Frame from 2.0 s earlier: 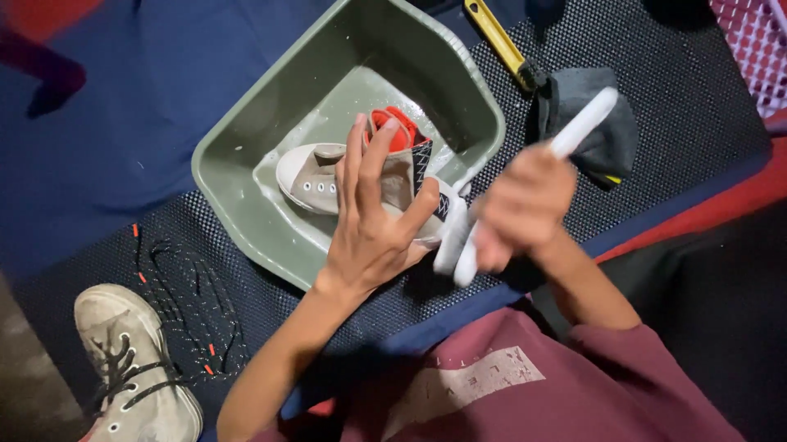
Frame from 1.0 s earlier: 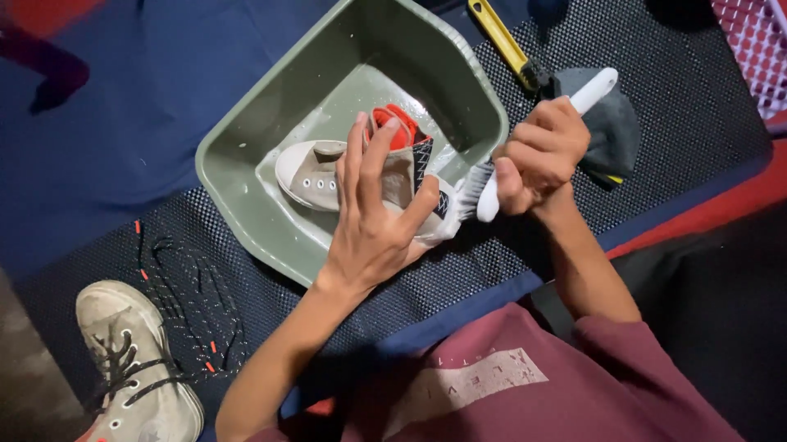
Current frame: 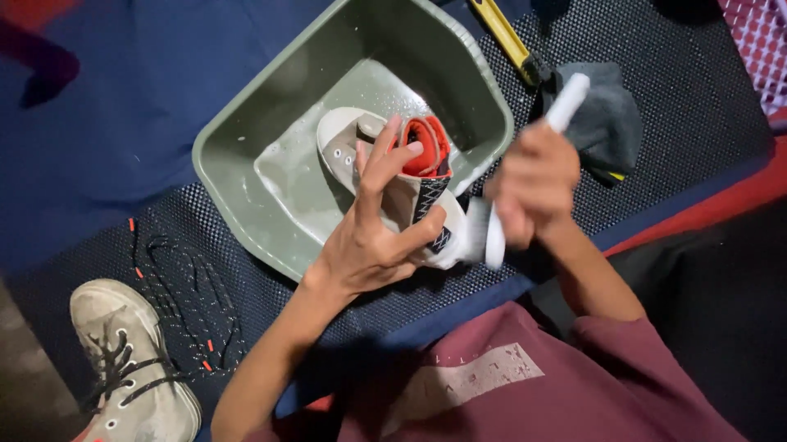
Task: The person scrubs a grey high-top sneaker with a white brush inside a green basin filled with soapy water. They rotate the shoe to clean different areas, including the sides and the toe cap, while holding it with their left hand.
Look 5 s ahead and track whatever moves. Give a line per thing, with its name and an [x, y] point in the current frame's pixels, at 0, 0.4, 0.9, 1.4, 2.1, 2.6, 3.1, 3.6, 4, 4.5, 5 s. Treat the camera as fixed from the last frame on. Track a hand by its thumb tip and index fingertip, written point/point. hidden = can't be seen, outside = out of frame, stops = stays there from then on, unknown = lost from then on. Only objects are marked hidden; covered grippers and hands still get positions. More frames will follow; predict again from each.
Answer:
grey high-top sneaker without laces: [393, 184] [401, 180] [399, 181] [399, 182] [398, 181] [394, 183] [386, 182] [380, 184] [371, 190] [363, 194] [363, 192]
white scrub brush: [526, 172] [519, 196] [515, 191] [508, 191] [512, 171] [518, 168] [524, 167] [532, 173] [512, 197] [515, 194] [525, 192]
left hand: [437, 222]/[439, 221] [438, 222]/[440, 226] [423, 223]/[428, 231] [425, 230]/[423, 234] [426, 225]/[425, 229] [433, 227]/[433, 212] [444, 226]/[435, 196] [453, 258]/[439, 188] [450, 225]/[433, 178] [426, 205]/[430, 166] [450, 271]/[436, 156]
right hand: [502, 190]/[513, 205] [490, 232]/[489, 228] [488, 222]/[501, 235] [490, 211]/[503, 233] [490, 185]/[494, 199] [494, 178]/[505, 192] [497, 181]/[499, 190] [501, 189]/[520, 204] [484, 219]/[491, 232] [485, 215]/[495, 228] [501, 203]/[499, 220]

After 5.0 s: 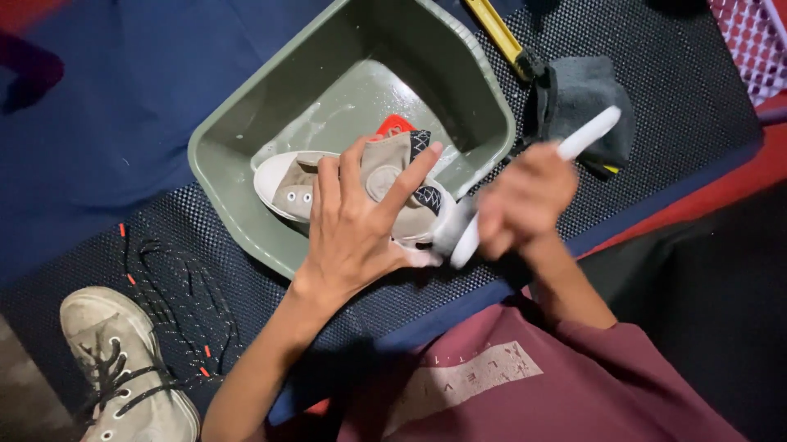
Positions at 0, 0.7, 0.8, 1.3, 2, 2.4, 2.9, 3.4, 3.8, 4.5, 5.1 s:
white scrub brush: [524, 187] [513, 215] [555, 173] [540, 175] [520, 194] [527, 188] [501, 212] [549, 190] [509, 229] [528, 171] [544, 160]
left hand: [450, 268]/[433, 151] [454, 224]/[429, 146] [457, 225]/[432, 146] [455, 223]/[432, 146] [443, 209]/[431, 148] [446, 209]/[430, 148] [452, 220]/[429, 147] [448, 212]/[431, 146] [410, 198]/[430, 147] [450, 224]/[429, 149] [444, 212]/[419, 169]
right hand: [500, 198]/[498, 215] [479, 230]/[480, 237] [505, 172]/[518, 189] [489, 182]/[512, 215] [486, 212]/[479, 220] [494, 197]/[508, 223] [456, 235]/[461, 236] [515, 184]/[522, 210] [462, 238]/[458, 237] [490, 186]/[504, 209] [504, 156]/[518, 190]

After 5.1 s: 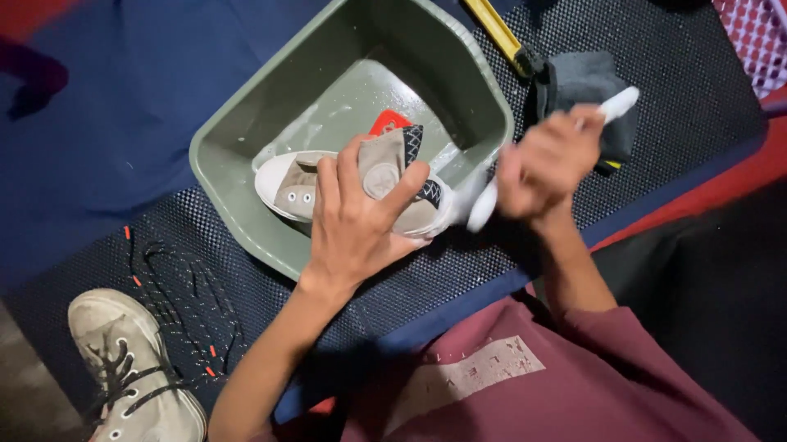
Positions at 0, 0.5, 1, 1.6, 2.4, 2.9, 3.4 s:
grey high-top sneaker without laces: [358, 185] [358, 188] [382, 187] [380, 191] [382, 188] stops
white scrub brush: [544, 156] [512, 182] [523, 194] [518, 202] [516, 195] [509, 186] [507, 197]
left hand: [444, 210]/[418, 167] [433, 210]/[417, 177] [416, 221]/[425, 207] [413, 222]/[425, 207] [420, 226]/[422, 213] stops
right hand: [503, 152]/[518, 187] [485, 172]/[505, 201] [507, 211]/[503, 228] [486, 206]/[499, 224] [478, 202]/[497, 222] [457, 195]/[492, 213] [470, 212]/[490, 227]

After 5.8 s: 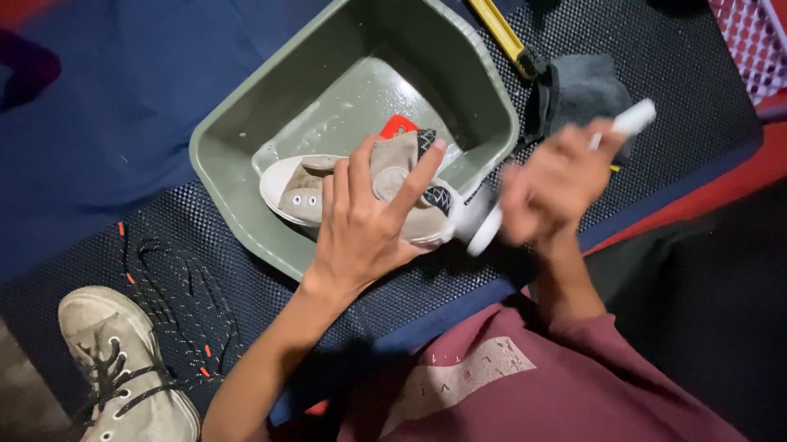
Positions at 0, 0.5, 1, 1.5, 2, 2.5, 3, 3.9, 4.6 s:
white scrub brush: [551, 177] [554, 163] [528, 202] [527, 183] [526, 179] [526, 183] [542, 168] [524, 190] [531, 198]
left hand: [461, 240]/[438, 146] [459, 224]/[436, 150] [456, 221]/[437, 147] [453, 229]/[437, 146] [444, 224]/[442, 142] [441, 231]/[442, 145] [443, 235]/[435, 148] [440, 223]/[430, 144] [439, 202]/[439, 138]
right hand: [504, 164]/[518, 191] [521, 147]/[536, 183] [499, 197]/[508, 225] [499, 169]/[516, 197] [492, 161]/[512, 189] [490, 172]/[507, 198] [498, 166]/[509, 188] [485, 181]/[499, 202] [495, 185]/[505, 206]

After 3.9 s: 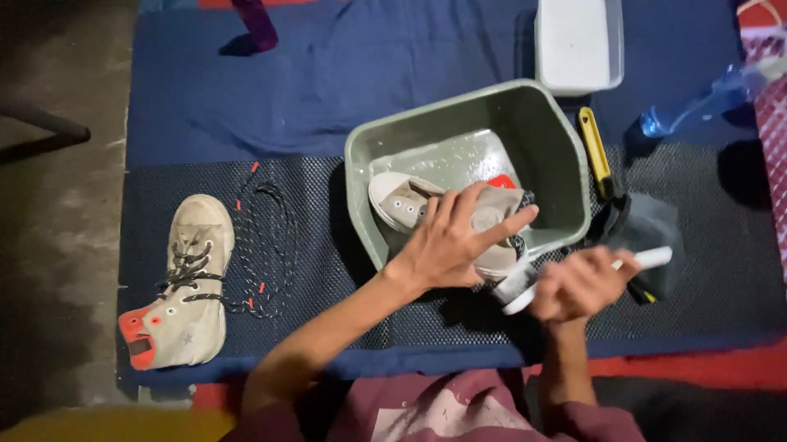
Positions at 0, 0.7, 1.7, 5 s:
white scrub brush: [580, 276] [585, 284] [613, 250] [595, 279]
left hand: [503, 272]/[535, 209] [508, 257]/[539, 208] [507, 281]/[532, 211] [521, 275]/[530, 210]
right hand: [553, 255]/[554, 278] [560, 262]/[560, 282] [589, 244]/[589, 266] [577, 262]/[572, 284]

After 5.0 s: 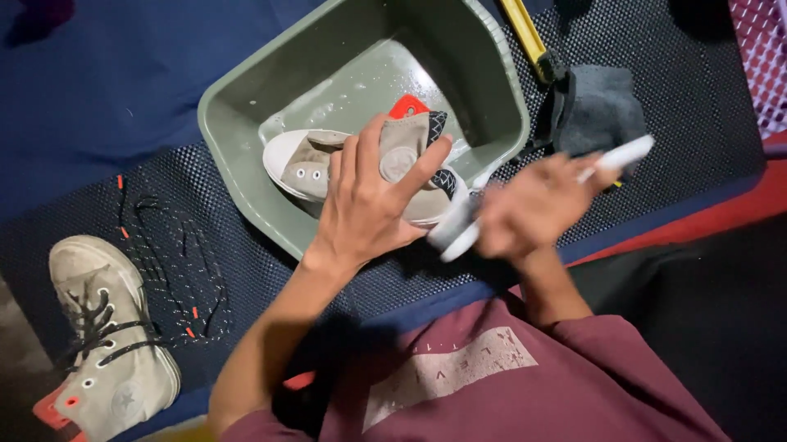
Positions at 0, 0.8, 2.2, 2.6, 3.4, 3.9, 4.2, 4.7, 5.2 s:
grey high-top sneaker without laces: [368, 168] [369, 166] [369, 166] [368, 167] [369, 168] [376, 169] [388, 175] stops
white scrub brush: [541, 196] [573, 171] [556, 181] [562, 174] [590, 168] [556, 187] [548, 206] [579, 175] [611, 153]
left hand: [458, 217]/[446, 138] [443, 208]/[448, 131] [455, 206]/[447, 131] [466, 204]/[447, 131] [463, 210]/[447, 133] [467, 231]/[437, 128] [477, 238]/[443, 124] [475, 221]/[443, 125] [472, 221]/[448, 127]
right hand: [517, 184]/[518, 208] [513, 148]/[520, 183] [498, 150]/[505, 188] [501, 149]/[503, 191] [618, 100]/[571, 158] [533, 225]/[532, 187] [499, 250]/[499, 203] [522, 167]/[543, 199] [535, 147]/[542, 189]

